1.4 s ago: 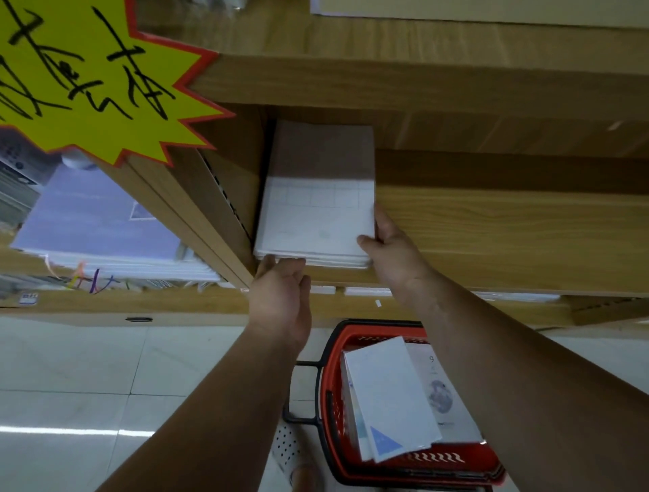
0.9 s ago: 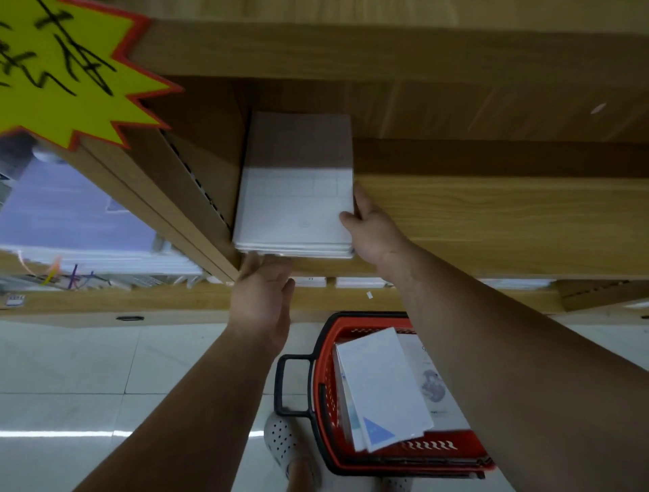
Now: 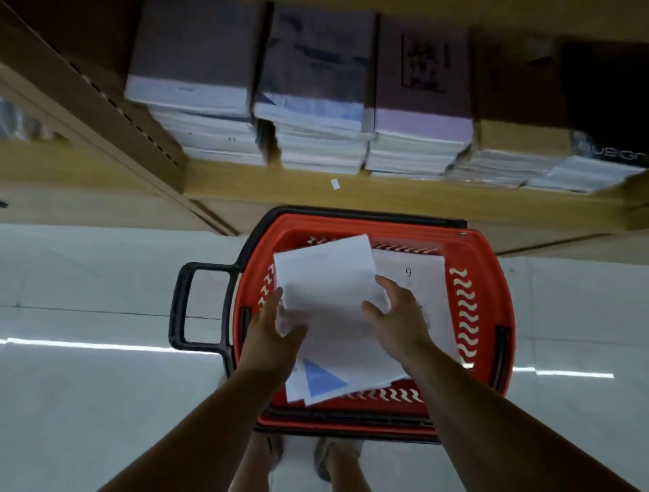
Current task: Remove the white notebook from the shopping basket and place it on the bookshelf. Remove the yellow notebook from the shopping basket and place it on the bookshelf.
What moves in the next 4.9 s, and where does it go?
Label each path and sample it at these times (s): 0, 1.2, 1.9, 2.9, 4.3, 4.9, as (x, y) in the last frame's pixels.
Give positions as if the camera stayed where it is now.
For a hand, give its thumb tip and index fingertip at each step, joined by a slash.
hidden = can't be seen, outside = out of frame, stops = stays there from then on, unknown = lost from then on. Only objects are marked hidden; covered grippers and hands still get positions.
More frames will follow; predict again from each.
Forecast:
white notebook stack with blue triangle: (333, 319) (341, 332) (418, 456) (389, 58) outside outside
left hand: (307, 324)/(287, 284) (317, 335)/(291, 274) unknown
right hand: (364, 299)/(377, 272) (363, 319)/(389, 287) unknown

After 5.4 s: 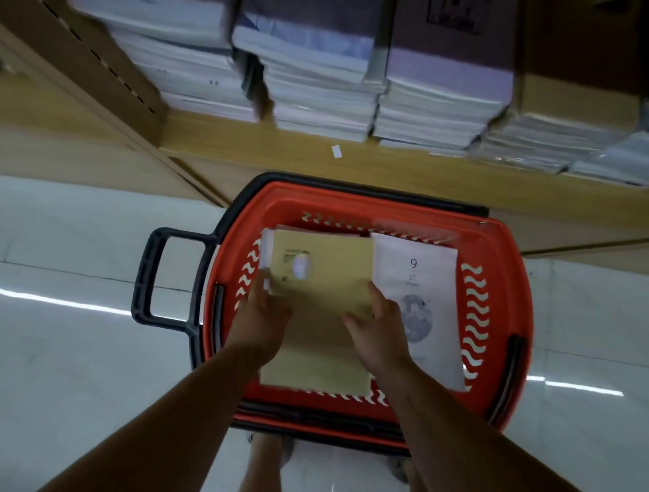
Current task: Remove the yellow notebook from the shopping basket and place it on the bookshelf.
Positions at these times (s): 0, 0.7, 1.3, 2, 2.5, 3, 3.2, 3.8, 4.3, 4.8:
yellow notebook stack: (318, 309) (316, 316) (439, 341) (433, 313) (432, 320) (436, 324) (443, 327) outside hidden hidden
left hand: (288, 302)/(278, 269) (280, 317)/(272, 255) (371, 326)/(365, 258) (386, 309)/(377, 266) (396, 318)/(375, 273) (401, 327)/(379, 275) (408, 324)/(384, 268) (517, 394)/(489, 101) unknown
right hand: (338, 316)/(358, 282) (341, 307)/(361, 274) (455, 321)/(476, 285) (449, 297)/(461, 275) (441, 321)/(457, 295) (453, 329)/(477, 296) (457, 324)/(468, 303) outside unknown

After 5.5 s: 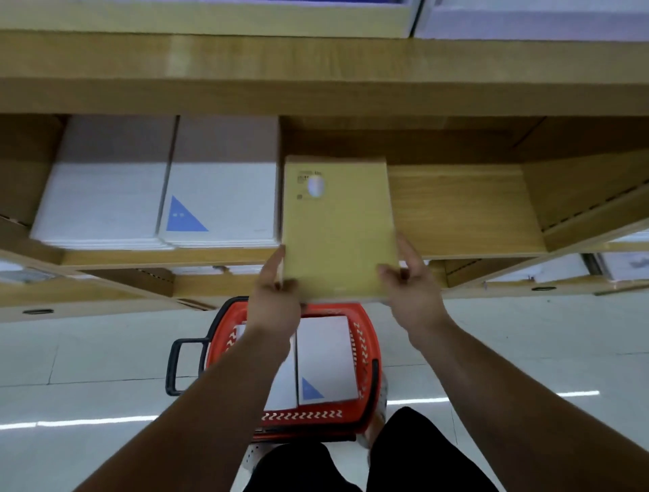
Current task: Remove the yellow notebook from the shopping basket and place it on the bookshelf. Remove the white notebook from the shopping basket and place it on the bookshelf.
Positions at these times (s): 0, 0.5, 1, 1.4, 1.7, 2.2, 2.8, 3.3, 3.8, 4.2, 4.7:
yellow notebook stack: (338, 229) (332, 192) (331, 177) (349, 178) stops
white grid-pattern notebook stack: (279, 373) (279, 373) (279, 373) (279, 373) (279, 373) (265, 364) (266, 363) (264, 365) (257, 369) (243, 386) (358, 352)
left hand: (293, 289)/(286, 246) (302, 258)/(295, 259) (307, 257)/(300, 249) (259, 358)/(252, 339) (250, 379)/(239, 360) (254, 366)/(236, 343) (253, 369)/(234, 342) (250, 370)/(232, 341) (246, 373)/(230, 338) (219, 391)/(185, 338) (318, 371)/(290, 284)
right hand: (380, 264)/(397, 230) (370, 248)/(384, 224) (366, 228)/(376, 203) (335, 331)/(341, 314) (295, 362)/(300, 349) (272, 365)/(285, 349) (276, 368)/(293, 343) (281, 367)/(293, 344) (275, 355)/(283, 345) (271, 366)/(283, 340) (411, 336)/(416, 277)

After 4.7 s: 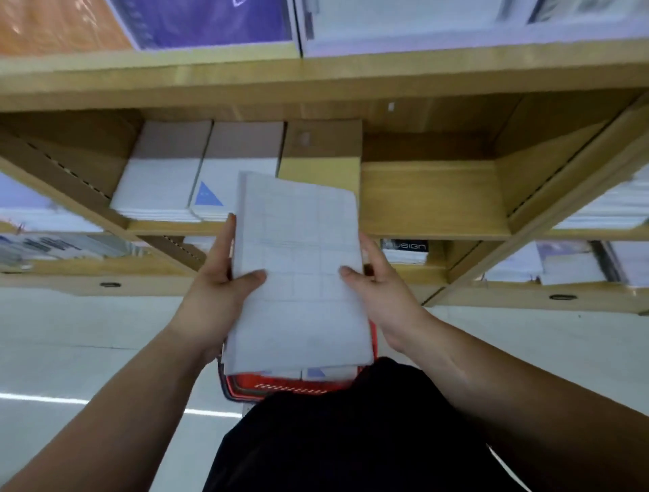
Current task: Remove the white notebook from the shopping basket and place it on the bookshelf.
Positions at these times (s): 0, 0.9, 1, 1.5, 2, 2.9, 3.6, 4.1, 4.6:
white grid-pattern notebook stack: (298, 274) (413, 215) (402, 204) (403, 194) (402, 166) (390, 170) stops
white notebook stack with blue triangle: (331, 373) (331, 373) (331, 373) (331, 373) (331, 373) (331, 373) (331, 373) (331, 343) (333, 345)
left hand: (261, 273)/(244, 212) (377, 247)/(372, 211) (372, 249)/(360, 213) (364, 257)/(350, 236) (373, 222)/(378, 218) (327, 292)/(318, 273) (298, 350)/(293, 334) (313, 343)/(302, 323) (314, 344)/(305, 322)
right hand: (342, 269)/(353, 230) (440, 218)/(446, 196) (432, 208)/(440, 185) (434, 224)/(451, 204) (429, 212)/(437, 189) (379, 274)/(403, 253) (317, 340)/(334, 329) (335, 344)/(349, 331) (336, 341)/(353, 328)

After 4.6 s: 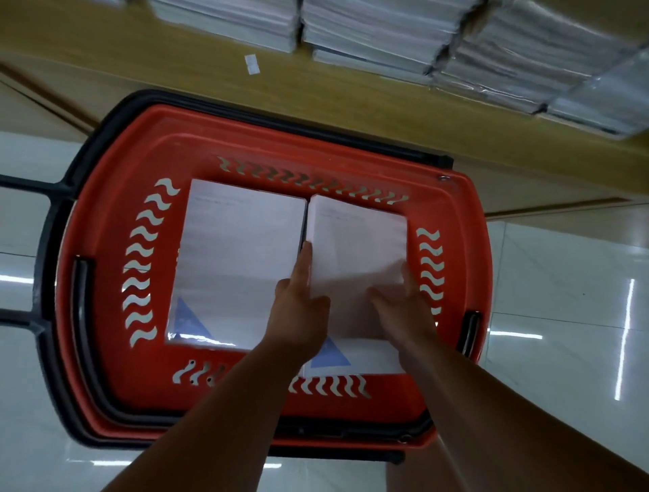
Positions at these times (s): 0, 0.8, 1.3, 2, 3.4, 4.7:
white notebook stack with blue triangle: (355, 286) (263, 264) (253, 263) (247, 262) hidden hidden
left hand: (329, 293)/(309, 237) (203, 270)/(184, 213) (211, 272)/(176, 222) (206, 277)/(171, 210) unknown
right hand: (372, 285)/(406, 258) (265, 309)/(316, 262) (274, 292)/(313, 247) (275, 270)/(312, 230) unknown

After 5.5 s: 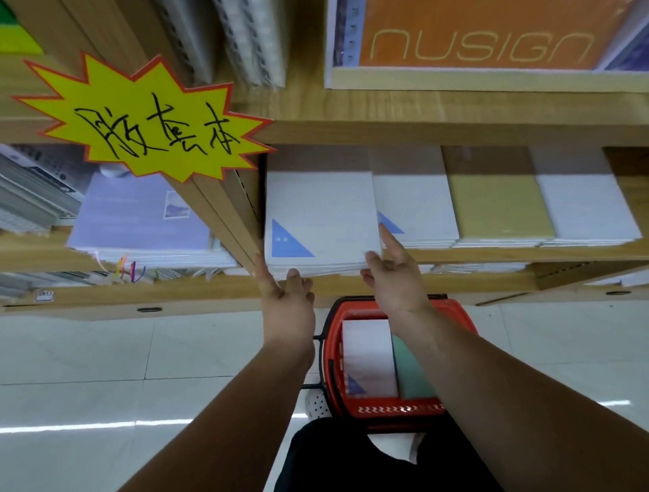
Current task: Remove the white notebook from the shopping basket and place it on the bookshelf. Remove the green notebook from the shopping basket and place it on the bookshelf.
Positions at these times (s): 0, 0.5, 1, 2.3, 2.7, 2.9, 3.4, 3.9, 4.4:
white notebook stack with blue triangle: (321, 206) (314, 189) (314, 187) hidden hidden hidden hidden hidden hidden
green notebook stack: (414, 370) (414, 370) (414, 370) (417, 357) (416, 356) (416, 357) (416, 357) (420, 359) (417, 368)
right hand: (368, 253)/(377, 225) (358, 214)/(372, 188) (360, 211)/(370, 186) (428, 361)/(432, 347) (429, 361)/(434, 344) (432, 364)/(440, 349) (429, 359)/(434, 348) (446, 361)/(445, 358) (441, 371)/(446, 348)

